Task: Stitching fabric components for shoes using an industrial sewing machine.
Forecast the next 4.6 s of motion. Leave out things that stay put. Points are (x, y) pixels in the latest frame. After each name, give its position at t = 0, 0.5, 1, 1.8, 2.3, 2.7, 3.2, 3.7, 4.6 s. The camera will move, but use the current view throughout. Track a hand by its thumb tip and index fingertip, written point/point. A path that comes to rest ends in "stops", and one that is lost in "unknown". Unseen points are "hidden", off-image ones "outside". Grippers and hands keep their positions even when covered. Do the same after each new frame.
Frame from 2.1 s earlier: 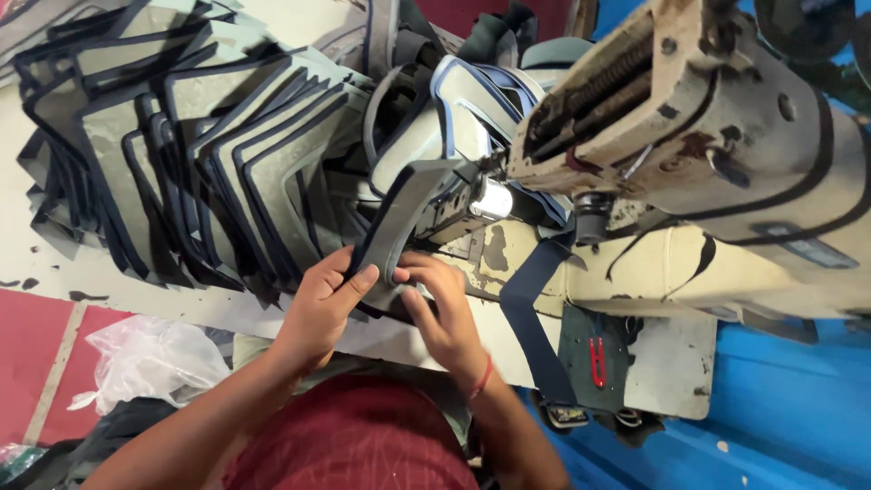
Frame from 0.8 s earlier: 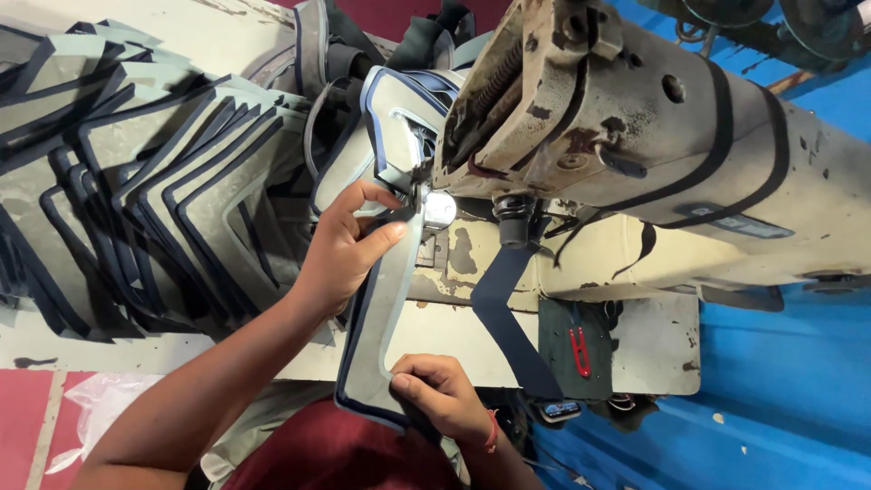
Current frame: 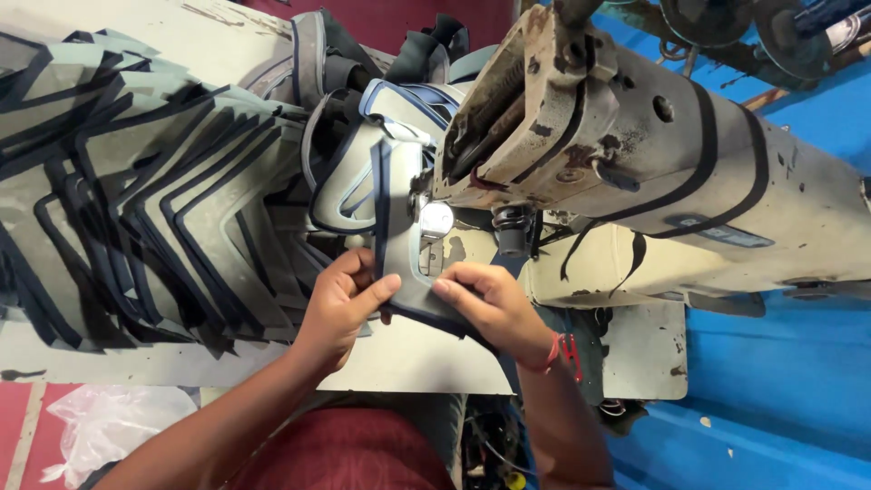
grey V-shaped shoe piece with navy trim: (399, 249) (409, 207) (399, 212) (400, 171) (399, 137) (377, 143) stops
grey V-shaped shoe piece with navy trim: hidden hidden hidden hidden (332, 282) (332, 282) (332, 282) (306, 262) (322, 295)
navy V-shaped fabric piece: (506, 263) (506, 263) (506, 263) (506, 263) (506, 263) (489, 298) (391, 312) (314, 477) (250, 298)
left hand: (394, 281)/(393, 270) (390, 208)/(383, 195) (377, 244)/(372, 241) (374, 213)/(375, 214) (367, 180)/(378, 184) (401, 323)/(410, 313) (384, 324)/(395, 309) (371, 459)/(385, 449) (298, 296)/(328, 286)
right hand: (440, 285)/(441, 301) (427, 243)/(427, 256) (409, 253)/(406, 250) (414, 240)/(396, 252) (383, 322)/(378, 317) (479, 305)/(483, 303) (415, 331)/(419, 324) (321, 305)/(310, 266) (364, 351)/(361, 318)

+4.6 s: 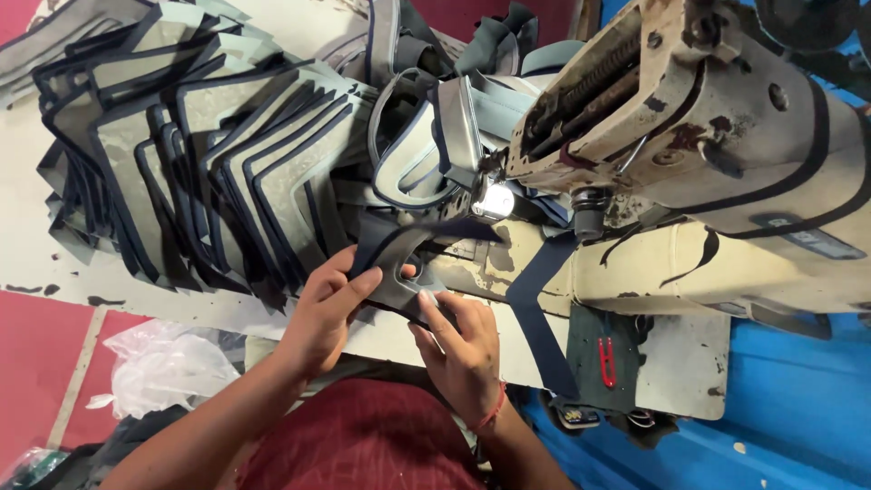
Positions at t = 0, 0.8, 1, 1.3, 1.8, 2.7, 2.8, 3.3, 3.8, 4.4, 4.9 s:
grey V-shaped shoe piece with navy trim: (391, 265) (380, 309) (411, 322) (434, 330) (432, 314) (461, 229) (463, 219) (466, 215) (452, 221) (454, 195) (468, 131)
left hand: (366, 264)/(392, 259) (373, 222)/(392, 217) (430, 235)/(425, 217) (480, 250)/(472, 222) (474, 225)/(466, 209) (455, 256)/(452, 251) (455, 244)/(447, 242) (472, 168)/(472, 165) (437, 235)/(434, 235) (430, 232)/(431, 224) (455, 156)/(453, 157)
right hand: (417, 328)/(422, 294) (416, 354)/(414, 357) (433, 367)/(429, 369) (440, 379)/(438, 390) (445, 367)/(441, 379) (497, 270)/(495, 285) (500, 257)/(498, 270) (479, 229)/(474, 239) (470, 247)/(462, 248) (478, 230)/(464, 238) (480, 227)/(456, 229)

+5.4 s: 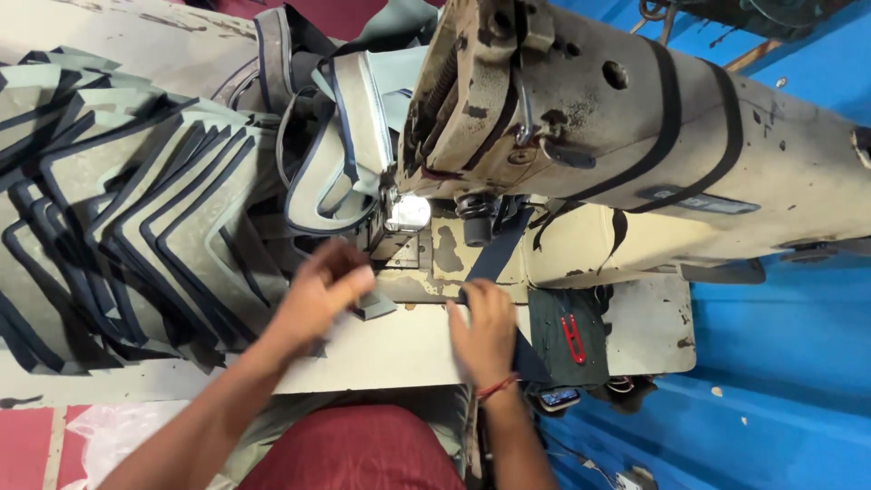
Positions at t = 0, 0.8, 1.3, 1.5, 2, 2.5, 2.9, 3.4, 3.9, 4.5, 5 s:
grey V-shaped shoe piece with navy trim: (365, 299) (365, 299) (365, 299) (365, 299) (275, 269) (376, 280) (246, 309) (254, 326) (311, 365) (341, 338) (340, 333)
navy V-shaped fabric piece: (483, 276) (478, 277) (473, 276) (466, 275) (396, 429) (303, 323) hidden hidden hidden hidden hidden
left hand: (368, 274)/(365, 264) (384, 344)/(389, 331) (371, 344)/(384, 329) (373, 342)/(387, 329) (372, 435)/(388, 421) (300, 323)/(327, 313) (272, 304)/(304, 292) (272, 314)/(293, 297) (327, 259)/(330, 242) (372, 235)/(378, 228) (377, 230)/(374, 225)
right hand: (452, 303)/(465, 285) (473, 295)/(478, 290) (463, 297)/(469, 295) (453, 302)/(457, 300) (321, 306)/(312, 280) (437, 353)/(433, 335) (363, 365)/(346, 339) (326, 337)/(320, 319) (372, 398)/(374, 404) (389, 389)/(396, 405) (385, 381)/(392, 397)

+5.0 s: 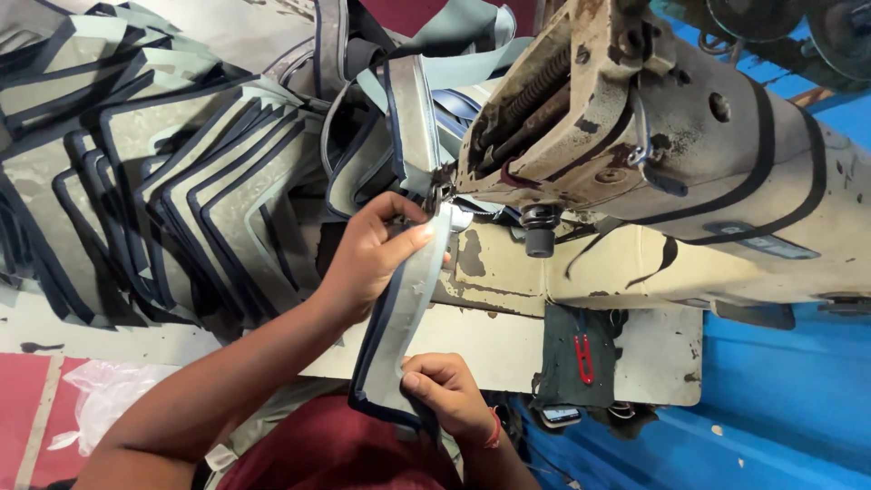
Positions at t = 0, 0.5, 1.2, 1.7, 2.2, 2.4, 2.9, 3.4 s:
grey V-shaped shoe piece with navy trim: (395, 327) (388, 327) (413, 270) (422, 224) (422, 235) (417, 232) (424, 197) (416, 148)
left hand: (429, 228)/(423, 222) (422, 230)/(415, 217) (418, 247)/(430, 236) (415, 248)/(406, 241) (423, 191)/(428, 170) (402, 259)/(397, 252) (392, 250)/(393, 248) (402, 188)/(400, 197)
right hand: (408, 378)/(410, 395) (401, 375)/(399, 391) (445, 308)/(438, 325) (458, 251)/(457, 268) (441, 251)/(431, 242) (436, 261)/(429, 262) (438, 248)/(431, 264) (436, 246)/(415, 259)

